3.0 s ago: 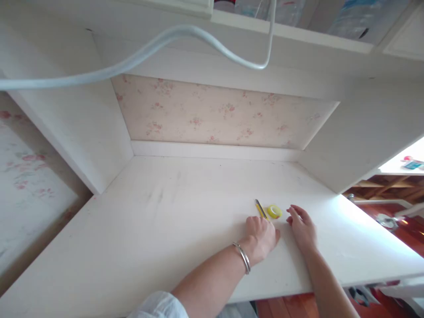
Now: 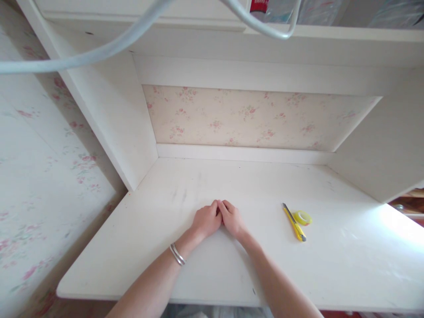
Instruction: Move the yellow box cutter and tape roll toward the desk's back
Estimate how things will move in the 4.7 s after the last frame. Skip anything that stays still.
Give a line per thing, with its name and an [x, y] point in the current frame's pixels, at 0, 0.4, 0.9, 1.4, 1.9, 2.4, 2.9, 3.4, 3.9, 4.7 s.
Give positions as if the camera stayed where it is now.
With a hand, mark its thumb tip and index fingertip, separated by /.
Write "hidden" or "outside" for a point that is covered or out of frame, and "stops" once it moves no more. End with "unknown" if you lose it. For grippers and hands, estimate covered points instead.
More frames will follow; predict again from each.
left hand: [221, 208]/[220, 210] [220, 210]/[221, 213] [220, 209]/[220, 212] [220, 210]/[220, 212] [220, 210]/[220, 212] [215, 206]/[215, 200] stops
right hand: [219, 202]/[218, 213] [219, 203]/[218, 213] [220, 203]/[218, 213] [219, 202]/[218, 213] [219, 202]/[218, 213] [223, 203]/[220, 197] [219, 209]/[220, 199] unknown

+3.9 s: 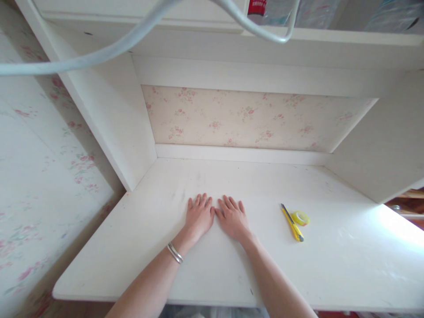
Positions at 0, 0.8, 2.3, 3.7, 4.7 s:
left hand: [213, 208]/[212, 198] [213, 208]/[212, 198] [213, 208]/[212, 198] [213, 208]/[212, 198] [256, 241]/[257, 237]

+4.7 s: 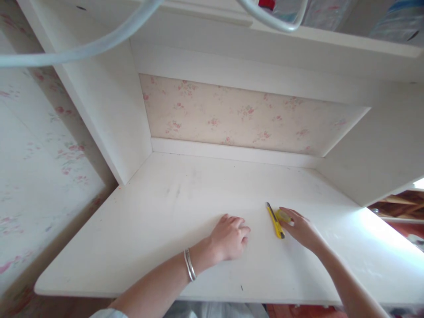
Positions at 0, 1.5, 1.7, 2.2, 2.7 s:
yellow box cutter: [276, 222] [184, 181] [187, 181] stops
yellow tape roll: [284, 216] [187, 190] [189, 189] [178, 174] [184, 175]
yellow tape roll: [284, 219] [188, 192] stops
left hand: [249, 239]/[250, 235] [180, 195]/[189, 185] [189, 195]/[193, 190] [181, 177]/[182, 177] [186, 189]/[188, 175]
right hand: [282, 221]/[278, 209] [193, 201]/[196, 187] [199, 208]/[200, 194] [199, 211]/[198, 197] [199, 208]/[197, 197]

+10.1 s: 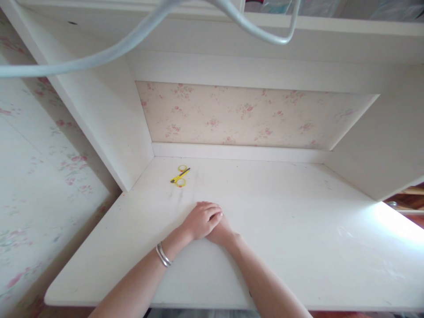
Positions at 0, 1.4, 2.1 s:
yellow box cutter: [180, 175] [209, 196] [220, 214]
yellow tape roll: [183, 168] [203, 191] [210, 198]
yellow tape roll: [180, 182] [219, 210] [228, 208]
left hand: [220, 213]/[225, 213] [210, 206]/[208, 193] [219, 225]/[223, 207]
right hand: [199, 216]/[195, 209] [219, 216]/[211, 203] [226, 214]/[228, 202]

